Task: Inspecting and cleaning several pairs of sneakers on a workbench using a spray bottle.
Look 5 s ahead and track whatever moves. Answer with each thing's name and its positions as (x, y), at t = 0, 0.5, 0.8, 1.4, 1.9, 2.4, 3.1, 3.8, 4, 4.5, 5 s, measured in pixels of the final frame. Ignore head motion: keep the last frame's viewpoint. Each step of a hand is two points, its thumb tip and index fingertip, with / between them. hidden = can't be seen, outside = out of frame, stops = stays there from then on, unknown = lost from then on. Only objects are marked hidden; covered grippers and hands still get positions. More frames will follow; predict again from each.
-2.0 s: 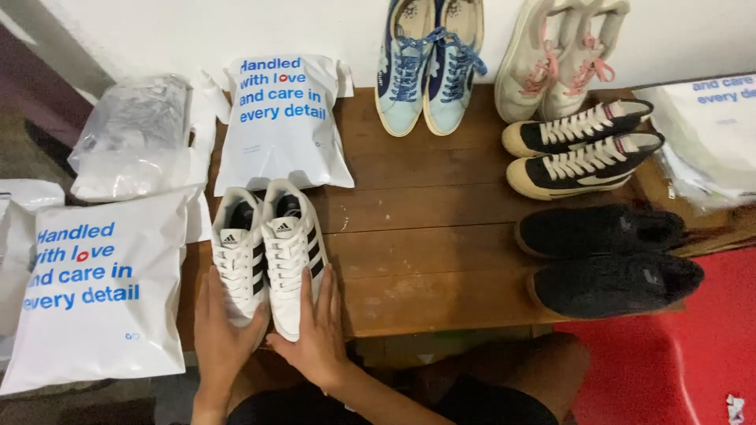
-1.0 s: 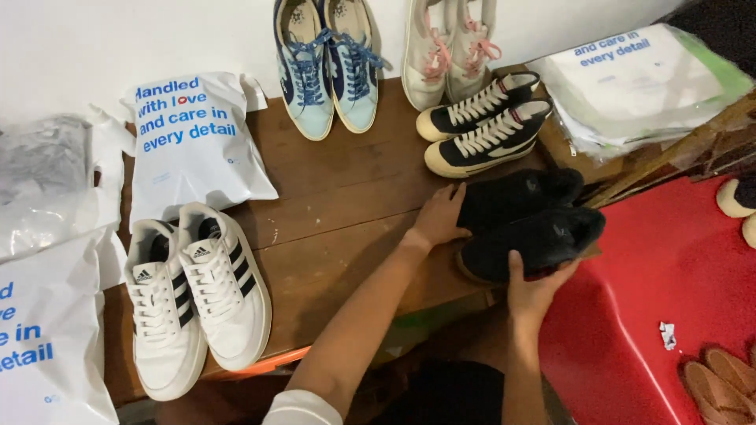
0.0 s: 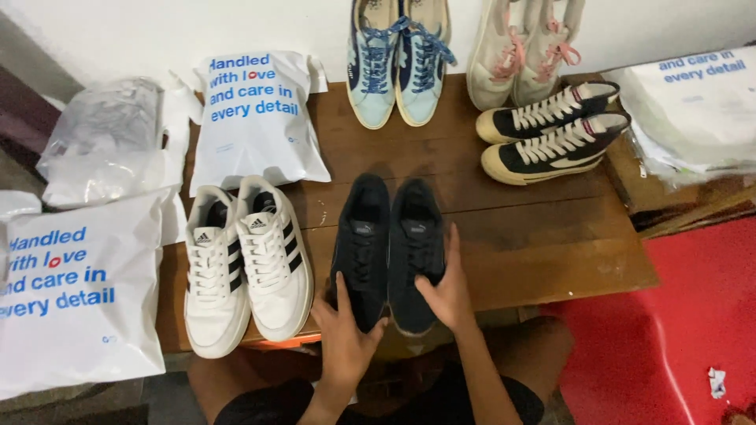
black suede sneaker: (361, 250) (370, 233) stops
black suede sneaker: (417, 255) (421, 228) stops
black and cream high-top sneaker: (547, 113) (547, 113) (547, 113) (554, 112) (557, 127) (528, 190) (524, 208) (546, 214) (545, 217) stops
black and cream high-top sneaker: (555, 149) (555, 149) (555, 149) (568, 151) (575, 167) (575, 221) (576, 221) (596, 212) stops
left hand: (387, 316)/(336, 271) (393, 293)/(351, 256) (364, 274)/(352, 249) (367, 274)/(351, 251) (365, 273)/(352, 251) (369, 271)/(356, 248) (525, 279)/(518, 229) (566, 296)/(552, 241) (571, 301)/(555, 246) (431, 272)/(427, 250) (385, 260)/(340, 225)
right hand: (415, 271)/(456, 226) (421, 240)/(449, 194) (471, 172)/(486, 142) (487, 131)/(492, 108) (491, 152)/(499, 129) (507, 256)/(481, 225) (549, 281)/(598, 241) (585, 276)/(624, 229) (584, 275)/(624, 227) (572, 262)/(600, 238) (405, 262)/(446, 215)

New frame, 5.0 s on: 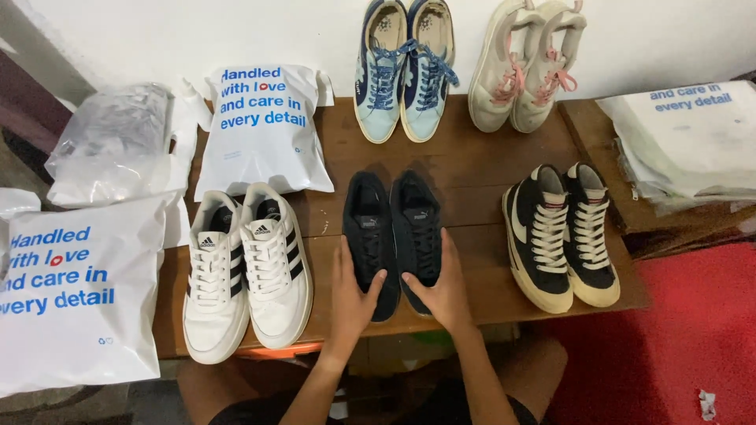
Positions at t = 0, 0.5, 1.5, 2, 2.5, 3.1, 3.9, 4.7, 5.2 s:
white striped sneaker: (216, 276) (216, 276) (217, 260) (216, 272) stops
left hand: (384, 269)/(341, 234) (343, 289)/(312, 254) (242, 300)/(197, 276) (401, 302)/(352, 251) (395, 305)/(354, 254) (403, 318)/(353, 258) (404, 313)/(356, 256) (413, 316)/(363, 254) (409, 317)/(360, 258)
right hand: (404, 272)/(445, 228) (411, 273)/(451, 236) (265, 347)/(295, 264) (414, 268)/(458, 235) (423, 271)/(466, 240) (574, 264)/(609, 248) (537, 253)/(591, 234) (420, 269)/(456, 230) (417, 272)/(453, 232)

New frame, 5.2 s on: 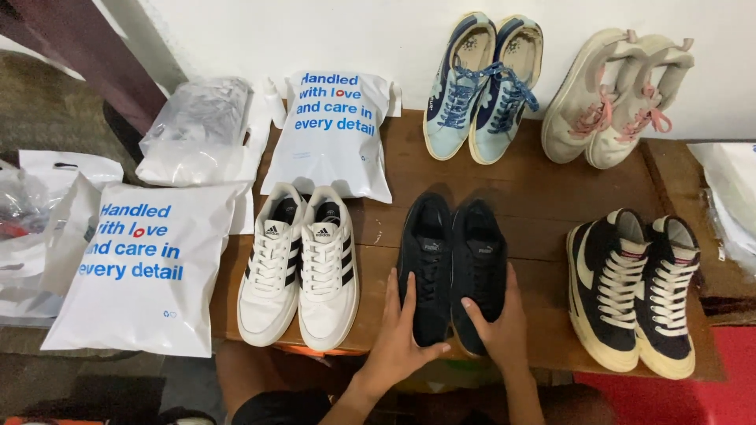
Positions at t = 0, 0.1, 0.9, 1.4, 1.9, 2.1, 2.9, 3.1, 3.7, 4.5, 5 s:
black suede sneaker: (425, 267) (425, 266) (425, 272) (409, 270) stops
black and cream high-top sneaker: (606, 288) (606, 288) (606, 288) (606, 288) (606, 288) (592, 289) (586, 280) stops
black and cream high-top sneaker: (667, 296) (667, 296) (667, 296) (667, 296) (668, 289) (652, 289) (647, 286) (652, 283) (644, 283) stops
left hand: (452, 344)/(410, 274) (450, 342)/(410, 274) (425, 288)/(398, 250) (404, 277)/(381, 244) (406, 284)/(383, 246) (406, 285)/(383, 247) (424, 288)/(396, 248) (425, 295)/(395, 250) (185, 158)/(187, 135) (203, 148)/(201, 139) (203, 154)/(204, 149)
right hand: (466, 299)/(509, 263) (472, 298)/(510, 264) (499, 251)/(500, 229) (497, 257)/(519, 234) (649, 277)/(684, 260) (626, 279)/(660, 262) (563, 294)/(658, 278) (568, 292)/(666, 273) (521, 285)/(536, 270) stops

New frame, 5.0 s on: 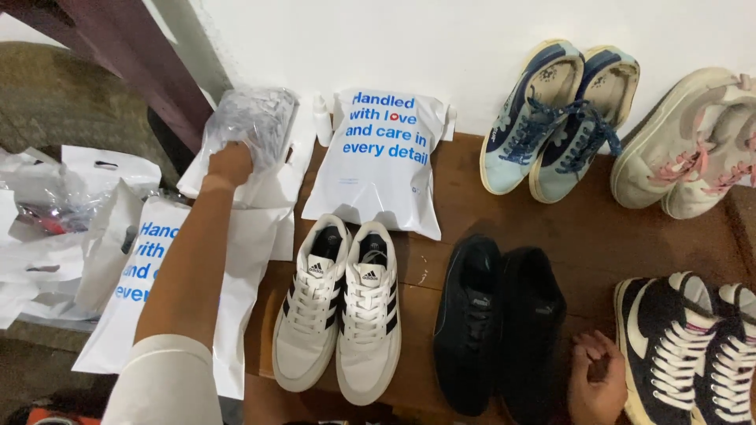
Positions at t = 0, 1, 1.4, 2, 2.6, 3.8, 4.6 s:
bunch of small white sachets: hidden hidden hidden (208, 150) (223, 149) (491, 348) (422, 364)
left hand: (241, 164)/(242, 158) (218, 160)/(240, 164) (215, 155)/(235, 152) (204, 153)/(216, 158) (218, 140)/(233, 140) (483, 352)/(500, 348) (408, 344)/(429, 335)
right hand: (585, 347)/(596, 333) (584, 347)/(592, 334) (584, 350)/(592, 336) (581, 349)/(590, 334) (582, 347)/(590, 333) (521, 340)/(500, 334) (432, 387)/(409, 337)

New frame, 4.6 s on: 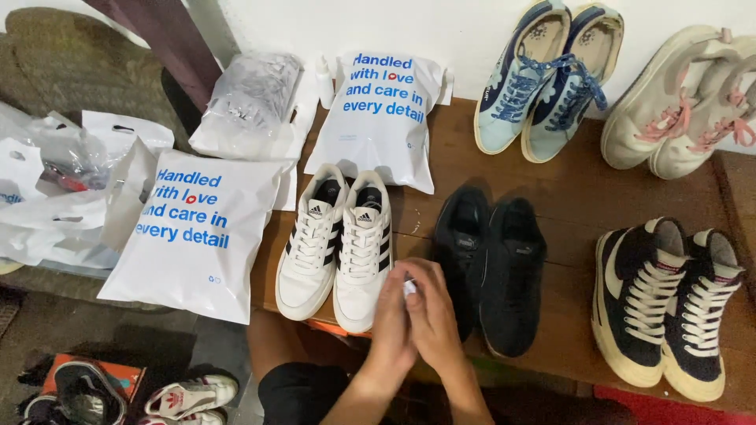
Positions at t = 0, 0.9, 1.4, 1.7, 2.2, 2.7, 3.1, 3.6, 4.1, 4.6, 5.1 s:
bunch of small white sachets: (409, 288) (337, 308) (332, 311) (348, 305) (359, 306) (358, 305) (354, 306) (356, 309) (359, 303) (394, 312) (390, 312)
small white sachet: hidden hidden hidden hidden hidden (399, 262) (448, 215) (380, 189) (372, 195) stops
left hand: (398, 276)/(417, 268) (337, 287)/(341, 280) (333, 289)/(339, 284) (347, 284)/(347, 275) (364, 282)/(368, 273) (365, 283)/(366, 278) (359, 284)/(360, 283) (362, 287)/(362, 284) (365, 285)/(366, 277) (402, 292)/(406, 285) (397, 291)/(403, 285)
right hand: (413, 296)/(397, 264) (375, 217)/(367, 217) (344, 200)/(337, 190) (347, 299)/(333, 296) (370, 291)/(368, 301) (405, 253)/(398, 245) (454, 215)/(463, 208) (390, 181)/(388, 176) (368, 306)/(361, 293) (424, 304)/(413, 301) (554, 242)/(556, 238)

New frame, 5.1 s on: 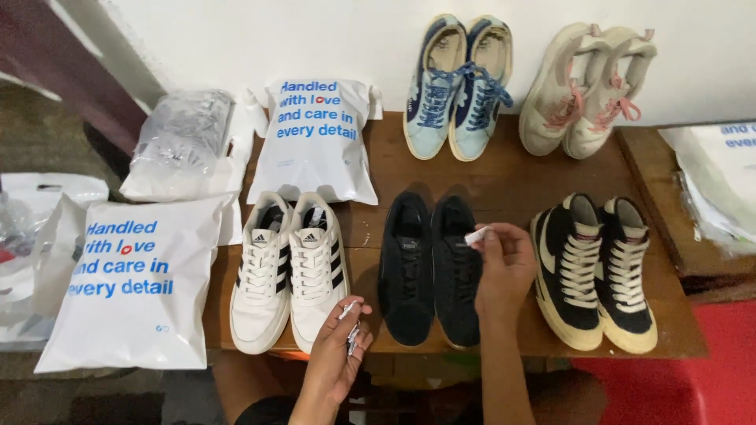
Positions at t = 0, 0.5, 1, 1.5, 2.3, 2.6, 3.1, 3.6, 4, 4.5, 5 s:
bunch of small white sachets: (352, 327) (361, 330) (382, 340) (373, 332) (388, 336) (380, 333) (385, 340) (415, 326) (407, 339) stops
small white sachet: (476, 236) (426, 210) (412, 216) stops
small white sachet: hidden hidden hidden hidden (401, 304) (482, 224) (456, 213) (456, 213) (453, 212) (455, 210) (454, 221)
left hand: (356, 305)/(362, 299) (370, 307)/(368, 314) (389, 310)/(397, 329) (373, 306)/(382, 326) (385, 304)/(405, 323) (375, 302)/(392, 321) (389, 306)/(403, 323) (422, 302)/(419, 308) (412, 311)/(413, 322) stops
right hand: (490, 233)/(490, 229) (434, 206)/(431, 199) (390, 326)/(380, 314) (432, 224)/(408, 220) (405, 303)/(398, 291) (483, 227)/(491, 212) (487, 221)/(492, 204) (482, 267)/(477, 253) (470, 218)/(448, 223) (464, 224)/(452, 228) (475, 222)/(461, 235)

